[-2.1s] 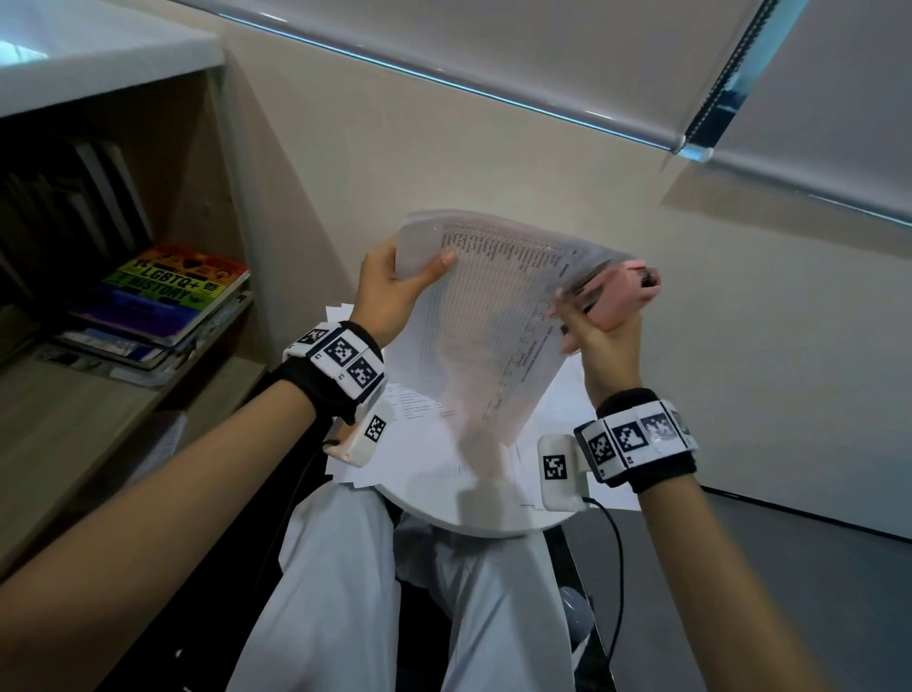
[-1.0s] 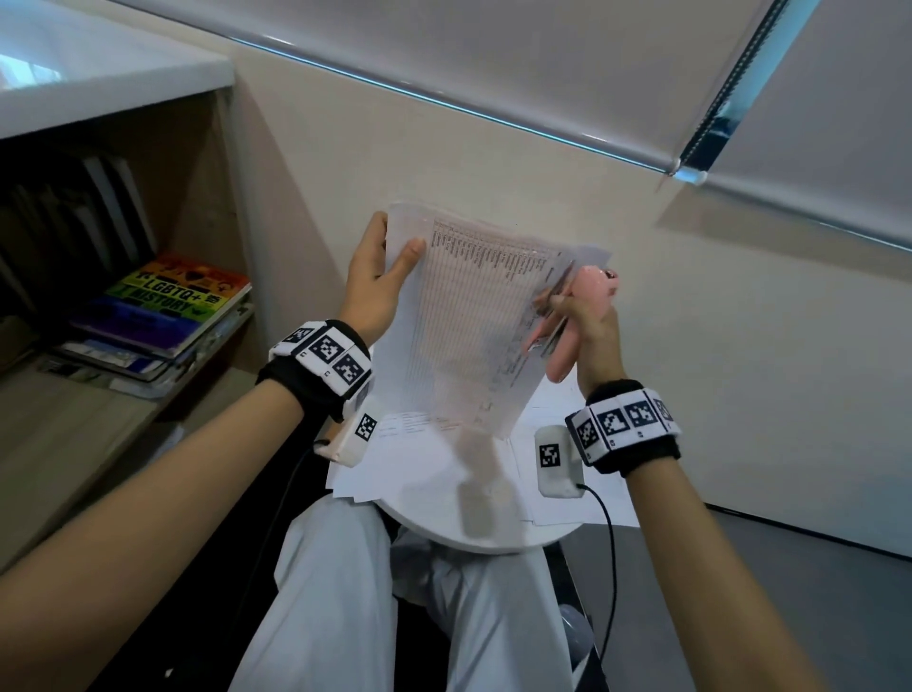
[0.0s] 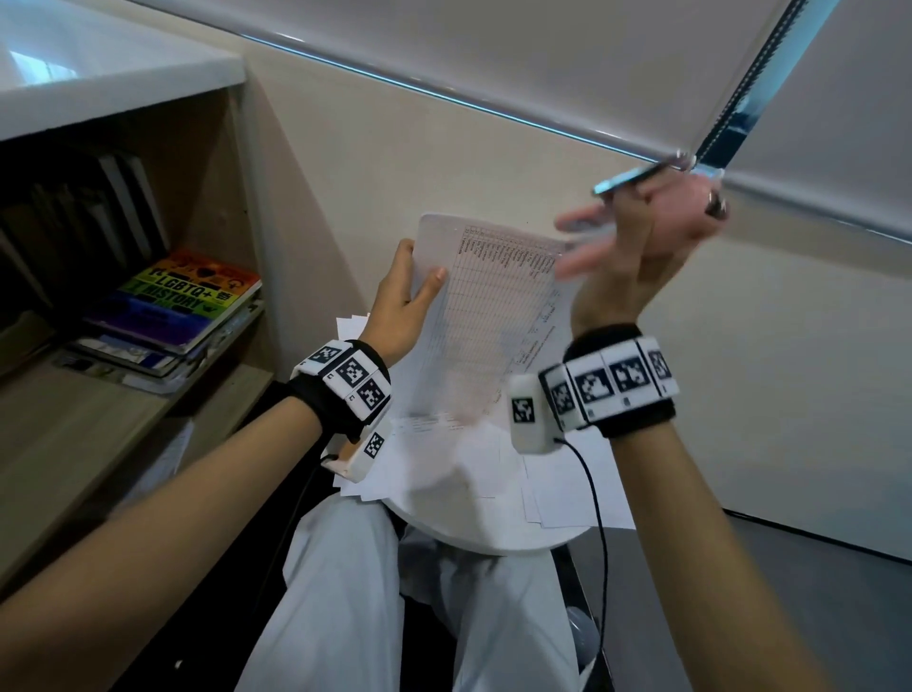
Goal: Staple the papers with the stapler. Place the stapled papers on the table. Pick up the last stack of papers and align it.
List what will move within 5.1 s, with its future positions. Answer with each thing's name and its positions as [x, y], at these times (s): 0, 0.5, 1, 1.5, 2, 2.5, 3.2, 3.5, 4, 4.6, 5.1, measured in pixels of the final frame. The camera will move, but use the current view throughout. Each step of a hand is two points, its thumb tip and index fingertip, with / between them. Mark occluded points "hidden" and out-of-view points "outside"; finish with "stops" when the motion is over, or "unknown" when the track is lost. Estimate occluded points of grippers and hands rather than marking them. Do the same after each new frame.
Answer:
pink stapler: [648, 221] [485, 182] [473, 157] [476, 145] [586, 358] [622, 413] [485, 446] [466, 458] [505, 432] [439, 404] [391, 379]
paper stack with printed spreadsheet: [484, 317] [437, 324] [451, 351] [442, 344] [476, 312] [569, 437] [575, 432] stops
paper stack with text and blue-headed table: [428, 454] [428, 454] [428, 454] [428, 454] [428, 454] [421, 397] [415, 398] [412, 399] [409, 404] [409, 482] [430, 479]
left hand: [442, 266]/[435, 253] [442, 260]/[434, 249] [439, 254]/[435, 249] [436, 248]/[427, 249] [418, 223]/[394, 206] [409, 421]/[343, 392] [378, 430]/[350, 380] [373, 387]/[358, 377] [345, 403]/[343, 388] [373, 475]/[362, 442] [377, 474]/[367, 387]
right hand: [620, 187]/[622, 192] [453, 149]/[446, 203] [439, 128]/[432, 174] [444, 122]/[440, 162] [574, 349]/[548, 335] [607, 415]/[611, 423] [469, 461]/[465, 449] [449, 475]/[448, 443] [489, 423]/[486, 426] [425, 413]/[435, 403] [380, 376]/[402, 361]

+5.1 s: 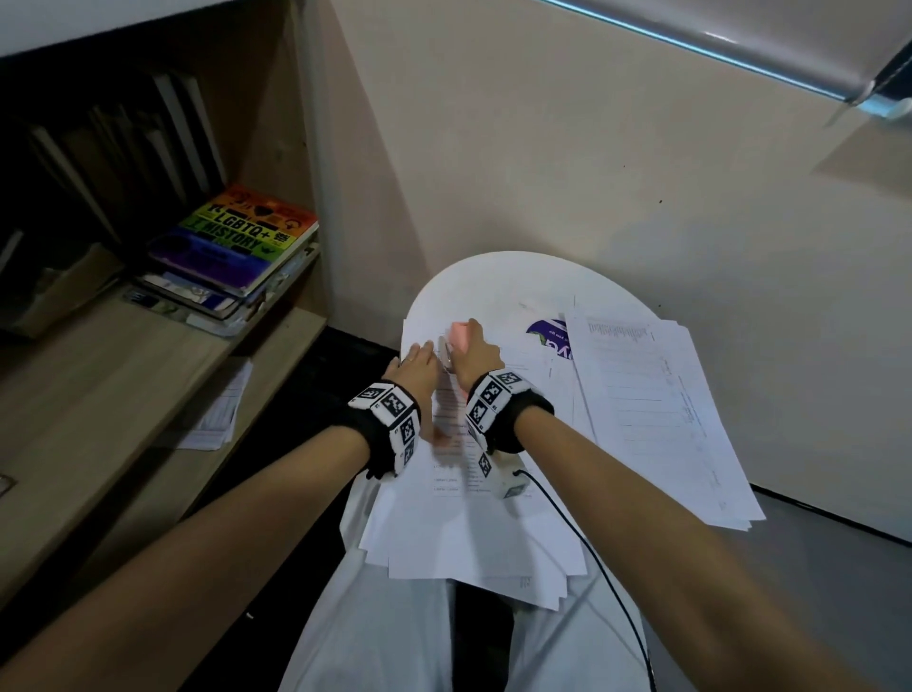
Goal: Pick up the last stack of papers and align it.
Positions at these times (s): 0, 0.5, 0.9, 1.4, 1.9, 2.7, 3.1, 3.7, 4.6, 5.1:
pink stapler: [459, 341] [449, 324] [465, 313] [538, 361] [542, 359] [539, 347] [543, 319] [613, 348] outside outside
left hand: [441, 442]/[431, 347] [446, 440]/[432, 344] [437, 441]/[435, 347] [489, 399]/[450, 337] [500, 417]/[512, 364] [501, 417]/[516, 374] [501, 418]/[518, 369] [589, 371]/[587, 367] [754, 600]/[764, 607] [641, 621]/[648, 628]
right hand: [448, 338]/[471, 322] [440, 328]/[468, 305] [463, 311]/[483, 304] [528, 358]/[546, 342] [538, 361]/[562, 340] [534, 353]/[557, 328] [539, 327]/[562, 299] [601, 363]/[632, 317] outside unknown

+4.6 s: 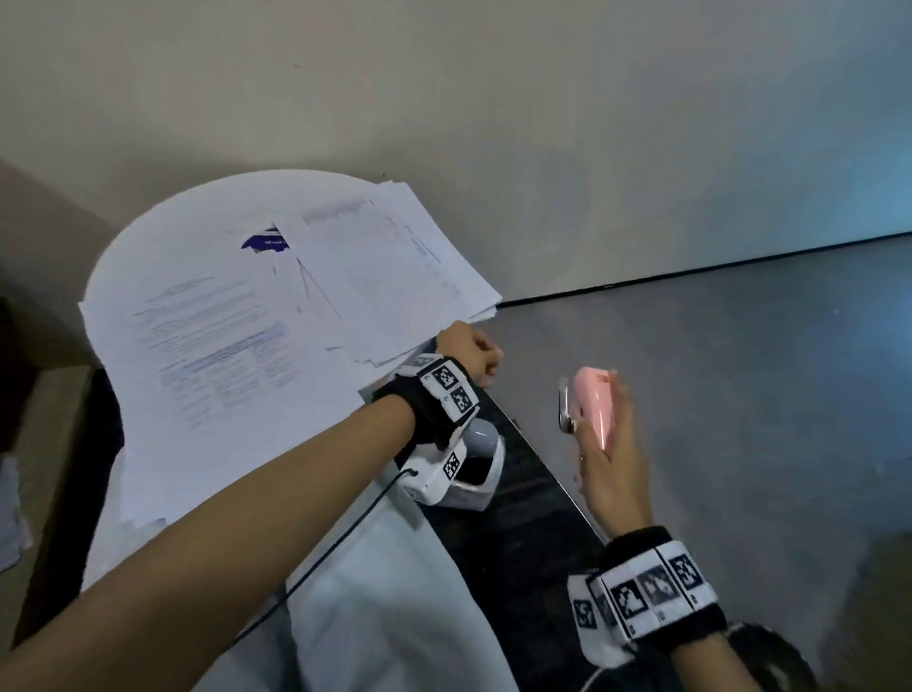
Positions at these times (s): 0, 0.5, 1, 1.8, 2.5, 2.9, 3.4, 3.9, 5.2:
pink stapler: [593, 410] [629, 458] [668, 509] [277, 299] [281, 307] [291, 277] [303, 307] [263, 301] [228, 129]
paper stack with text and blue-headed table: [221, 378] [221, 378] [221, 378] [228, 379] [227, 373] [243, 378] [257, 395] [187, 395] [94, 167]
left hand: [491, 359]/[495, 359] [474, 434]/[478, 436] [513, 355]/[517, 365] [162, 367]/[107, 362] [145, 339]/[75, 307] [150, 344]/[152, 327] [173, 345]/[110, 341] [76, 350]/[54, 331] outside

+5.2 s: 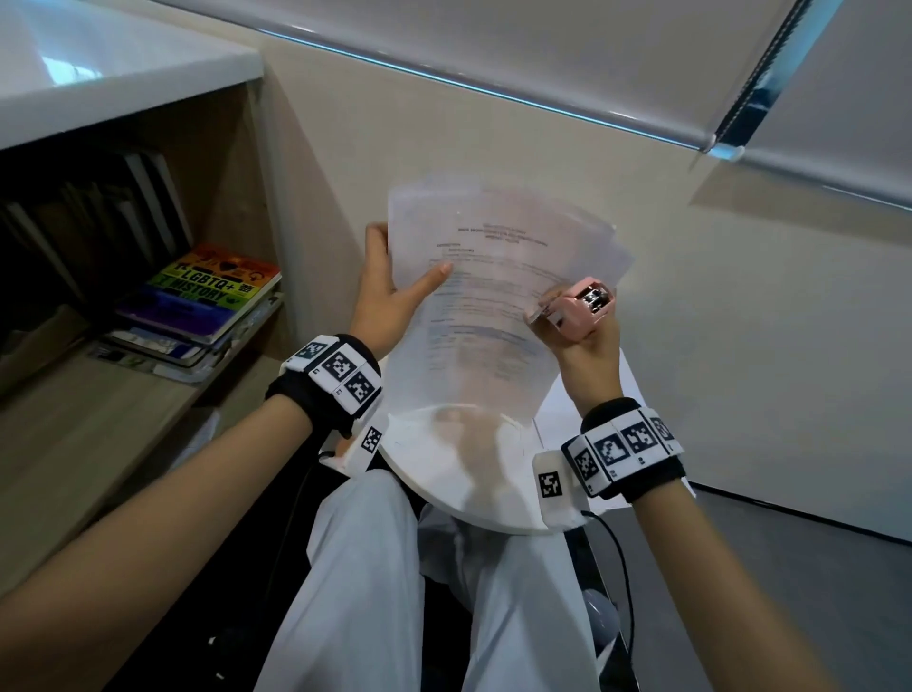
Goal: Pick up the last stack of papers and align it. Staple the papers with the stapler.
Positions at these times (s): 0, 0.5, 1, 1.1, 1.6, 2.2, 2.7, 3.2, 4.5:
pink stapler: [579, 310] [599, 317] [600, 319] [601, 319] [598, 302] [602, 290] [631, 223] [482, 147] [498, 147]
paper stack with text and blue-headed table: [484, 307] [490, 309] [493, 321] [493, 316] [501, 293] [492, 295] [486, 306] [462, 303] [476, 300]
left hand: [447, 264]/[409, 237] [439, 242]/[401, 210] [470, 262]/[461, 240] [462, 263]/[454, 240] [458, 247]/[420, 196] [445, 220]/[439, 219] [429, 239]/[433, 239] [427, 239]/[431, 243] [430, 229]/[436, 223]
right hand: [526, 321]/[562, 294] [544, 327]/[563, 315] [547, 329]/[564, 315] [546, 330]/[563, 315] [546, 315]/[568, 296] [541, 306]/[556, 290] [592, 214]/[660, 189] [501, 116]/[486, 129] [479, 177]/[490, 149]

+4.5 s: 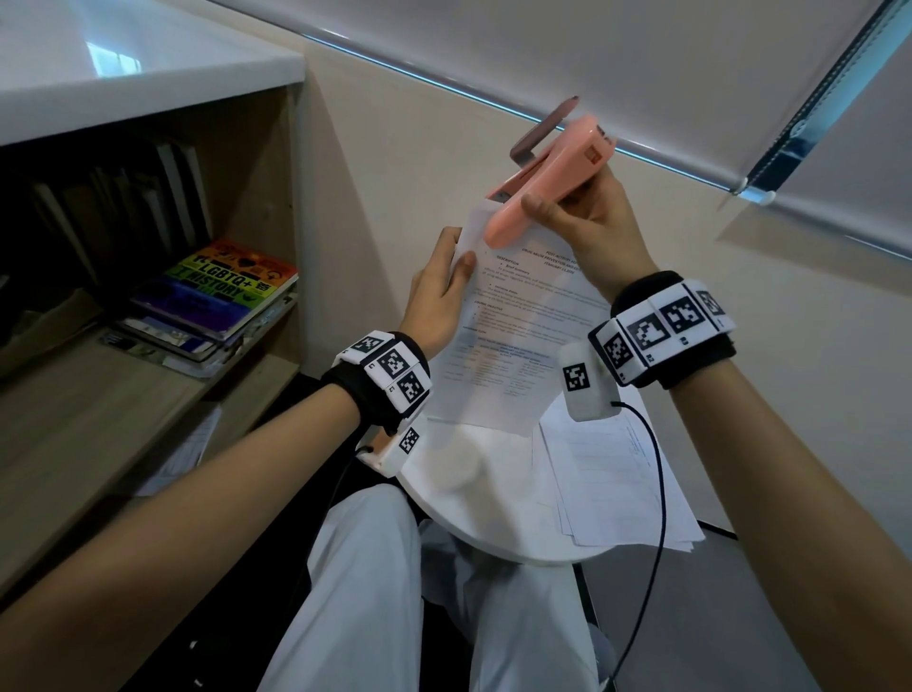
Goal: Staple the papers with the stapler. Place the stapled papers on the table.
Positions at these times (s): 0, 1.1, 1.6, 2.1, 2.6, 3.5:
pink stapler: [551, 177] [525, 169] [600, 130] [701, 392] [684, 454] [553, 437]
paper stack with text and blue-headed table: [510, 325] [508, 329] [514, 302] [549, 340] [608, 441] [506, 416]
left hand: [471, 250]/[477, 245] [496, 230]/[492, 208] [481, 273]/[472, 272] [500, 286]/[496, 272] [570, 444]/[549, 388] [474, 417]/[438, 365]
right hand: [530, 206]/[542, 178] [488, 207]/[515, 169] [554, 149]/[598, 115] [684, 373]/[664, 373] [665, 443]/[667, 457] [535, 426]/[541, 442]

